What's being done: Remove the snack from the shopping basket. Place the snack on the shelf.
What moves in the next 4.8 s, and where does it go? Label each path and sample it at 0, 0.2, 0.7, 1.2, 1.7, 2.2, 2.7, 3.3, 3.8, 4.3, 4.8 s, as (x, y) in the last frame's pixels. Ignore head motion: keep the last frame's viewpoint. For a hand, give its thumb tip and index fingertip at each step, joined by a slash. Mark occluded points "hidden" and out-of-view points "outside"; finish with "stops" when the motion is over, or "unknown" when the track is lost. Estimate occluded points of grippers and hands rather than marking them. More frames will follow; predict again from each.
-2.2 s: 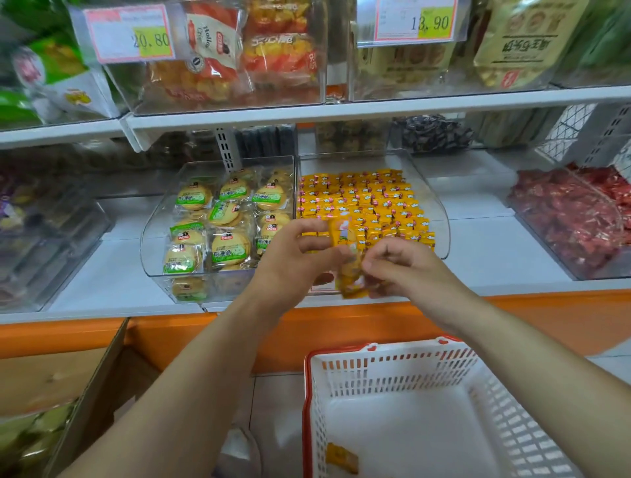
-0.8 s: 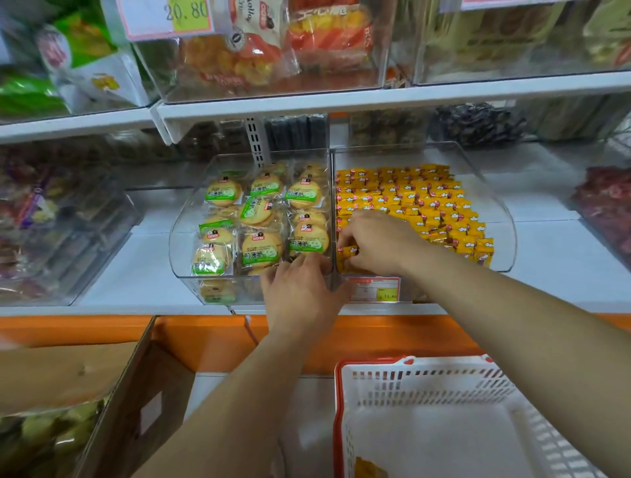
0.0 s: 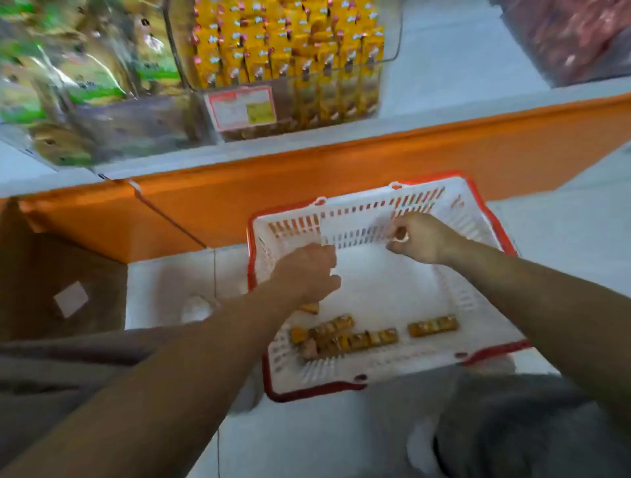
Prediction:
yellow snack packet: (378, 338) (378, 338) (379, 340) (411, 318) (398, 304) (416, 145) (372, 11) outside (375, 22) (374, 40) (372, 34)
yellow snack packet: (433, 326) (433, 326) (435, 325) (437, 324) (425, 315) (426, 204) (339, 55) outside (286, 21) (281, 16) outside
yellow snack packet: (332, 327) (332, 327) (339, 330) (349, 334) (347, 310) (344, 211) (293, 78) (257, 24) (265, 44) (263, 40) (255, 25)
yellow snack packet: (309, 307) (314, 310) (329, 316) (344, 325) (347, 293) (324, 197) (257, 85) (230, 35) (239, 53) (241, 52) (234, 44)
left hand: (339, 276)/(332, 263) (338, 299)/(331, 285) (333, 325)/(327, 313) (350, 340)/(338, 324) (358, 304)/(347, 293) (355, 205)/(348, 200) (348, 99)/(323, 88) (298, 48)/(257, 28) (297, 71)/(265, 42) (296, 72)/(264, 39) (290, 61)/(254, 35)
right hand: (391, 247)/(394, 244) (376, 299)/(380, 292) (386, 347)/(381, 339) (422, 325)/(416, 313) (409, 322)/(404, 304) (389, 196)/(393, 180) (320, 57)/(319, 54) outside (378, 50)/(369, 1) (368, 43)/(368, 16) outside/(354, 3)

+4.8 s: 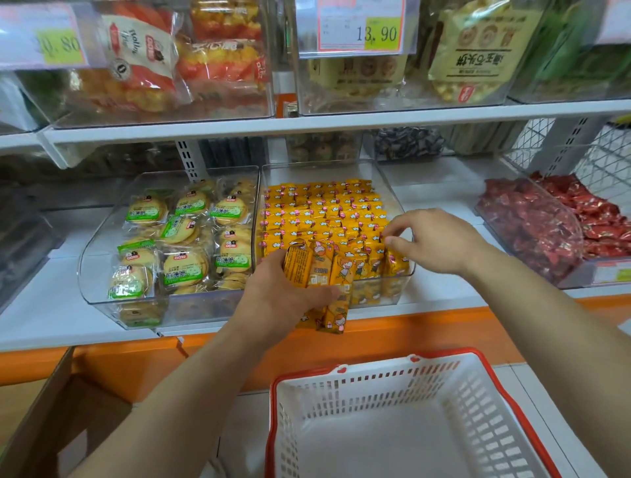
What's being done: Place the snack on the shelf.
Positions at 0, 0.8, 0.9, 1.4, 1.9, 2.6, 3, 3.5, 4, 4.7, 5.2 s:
yellow snack packet: (341, 286) (338, 278) (340, 277) (345, 279) (345, 280) (346, 280) (344, 279) (343, 277) (359, 280) (392, 243) (381, 278)
yellow snack packet: (320, 271) (317, 264) (318, 264) (325, 263) (325, 266) (326, 267) (324, 263) (324, 263) (336, 268) (327, 274) (325, 273)
yellow snack packet: (299, 268) (295, 260) (296, 260) (302, 260) (303, 261) (304, 261) (303, 260) (302, 259) (313, 263) (305, 264) (303, 262)
left hand: (340, 288)/(313, 261) (334, 279)/(312, 255) (336, 279)/(313, 254) (342, 279)/(318, 253) (343, 282)/(318, 254) (342, 281)/(318, 253) (340, 280)/(316, 253) (341, 279)/(319, 253) (357, 281)/(328, 255) (348, 275)/(318, 259) (347, 273)/(313, 254)
right hand: (384, 235)/(381, 235) (393, 234)/(394, 235) (394, 228)/(396, 230) (395, 271)/(384, 233) (392, 276)/(378, 236) (397, 288)/(379, 244) (390, 267)/(383, 236) (387, 265)/(382, 252) (382, 238)/(375, 225) (393, 238)/(397, 219) (371, 269)/(370, 265)

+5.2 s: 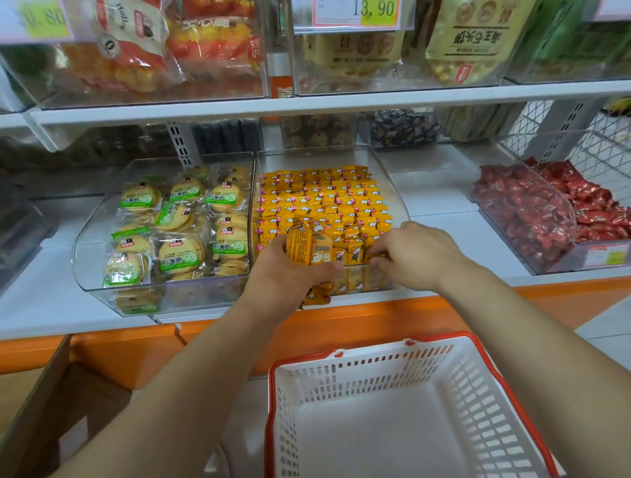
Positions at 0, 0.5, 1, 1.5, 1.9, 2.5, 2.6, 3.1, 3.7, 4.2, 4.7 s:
yellow snack packet: (321, 257) (339, 264) (353, 292) (364, 227) (357, 248) (364, 231) (365, 234) (352, 242) (354, 228) (357, 236) (357, 247)
yellow snack packet: (300, 247) (314, 254) (299, 243) (299, 266) (306, 267) (357, 256) (362, 257) (350, 268) (364, 267) (361, 272) (306, 255)
left hand: (343, 257)/(309, 240) (355, 264)/(346, 246) (341, 249)/(325, 235) (315, 265)/(314, 255) (319, 268)/(320, 263) (357, 273)/(360, 228) (366, 274)/(367, 227) (348, 283)/(353, 232) (361, 280)/(364, 228) (359, 285)/(363, 243) (309, 267)/(308, 243)
right hand: (367, 254)/(366, 251) (342, 239)/(337, 207) (339, 291)/(342, 270) (374, 226)/(383, 204) (359, 245)/(352, 225) (367, 236)/(355, 228) (372, 241)/(359, 234) (351, 246)/(347, 239) (352, 218)/(357, 221) (356, 227)/(361, 229) (354, 252)/(348, 236)

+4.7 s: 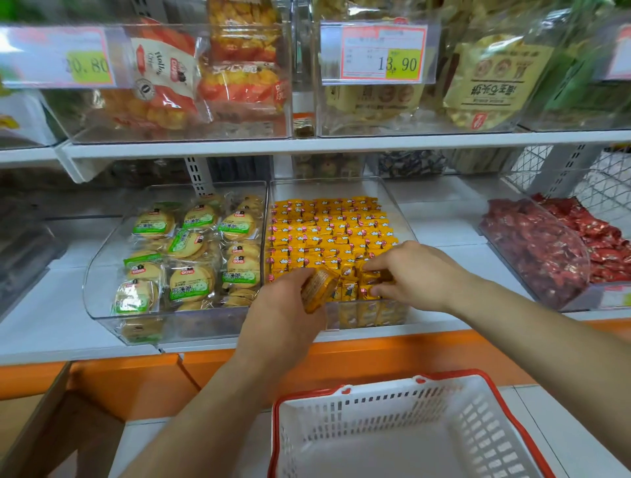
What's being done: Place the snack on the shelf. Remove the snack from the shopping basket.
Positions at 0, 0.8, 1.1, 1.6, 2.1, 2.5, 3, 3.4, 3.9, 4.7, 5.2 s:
yellow snack packet: (319, 289) (367, 289) (371, 295) (379, 258) (395, 248) (361, 276) (353, 282) (355, 281) (349, 288) (355, 296) (350, 300)
left hand: (322, 301)/(321, 277) (370, 297)/(373, 284) (374, 276)/(387, 290) (358, 287)/(352, 276) (347, 272)/(347, 275) (343, 262)/(344, 265) (346, 258)/(350, 261) (349, 271)/(349, 261) (338, 268)/(349, 267) (358, 290)/(355, 274) outside
right hand: (367, 286)/(361, 269) (367, 288)/(356, 268) (389, 265)/(377, 278) (393, 249)/(397, 228) (416, 238)/(423, 227) (362, 278)/(359, 256) (354, 281)/(350, 269) (357, 279)/(356, 276) (345, 274)/(343, 276) (376, 299)/(374, 286) outside/(398, 477)

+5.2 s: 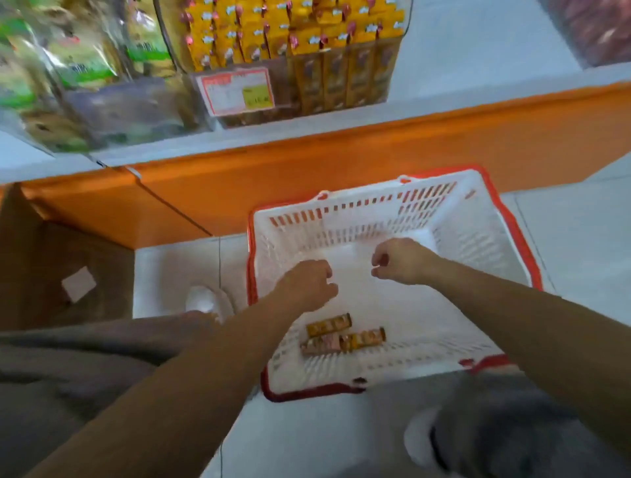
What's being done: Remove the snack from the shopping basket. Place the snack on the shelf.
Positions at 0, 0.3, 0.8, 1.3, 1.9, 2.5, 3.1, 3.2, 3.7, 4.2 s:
bunch of yellow snack packets: (337, 329) (348, 330) (353, 330) (344, 286) (340, 279) (320, 269) (343, 237) (327, 206) (139, 23) outside
pink snack packet: (321, 345) (321, 345) (321, 345) (321, 345) (321, 345) (326, 344) (383, 283) (387, 258) (272, 29) outside
left hand: (337, 283)/(329, 273) (353, 347)/(336, 317) (360, 350)/(344, 324) (353, 280)/(348, 286) (354, 284)/(344, 277) (333, 273)/(314, 266) (358, 248)/(337, 219) (346, 222)/(327, 194) (226, 74)/(209, 55) (115, 27)/(79, 11)
right hand: (370, 272)/(375, 266) (364, 338)/(362, 326) (368, 339)/(371, 336) (369, 267)/(368, 273) (358, 263)/(361, 269) (333, 349)/(337, 343) (392, 281)/(392, 276) (402, 255)/(395, 250) (306, 98)/(301, 66) (250, 12)/outside

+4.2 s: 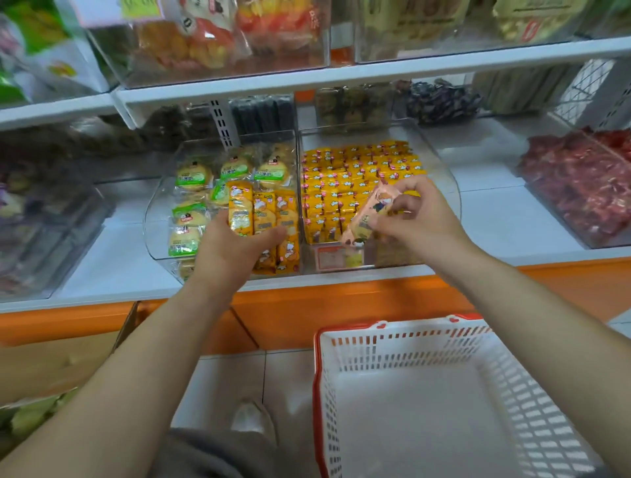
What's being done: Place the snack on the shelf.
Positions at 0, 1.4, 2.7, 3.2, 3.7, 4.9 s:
bunch of yellow snack packets: (263, 227) (257, 218) (274, 217) (323, 247) (324, 246) (322, 258)
pink snack packet: (370, 214) (319, 226) (323, 226) (318, 216) (313, 206) (314, 215)
left hand: (285, 226)/(266, 217) (277, 212)/(256, 208) (291, 238)/(278, 215) (326, 271)/(325, 212) (326, 267)/(320, 213) (317, 279)/(325, 229)
right hand: (368, 223)/(389, 196) (323, 252)/(315, 213) (317, 194)/(320, 190) (315, 220)/(308, 207) (312, 202)/(310, 196) (311, 206)/(310, 200)

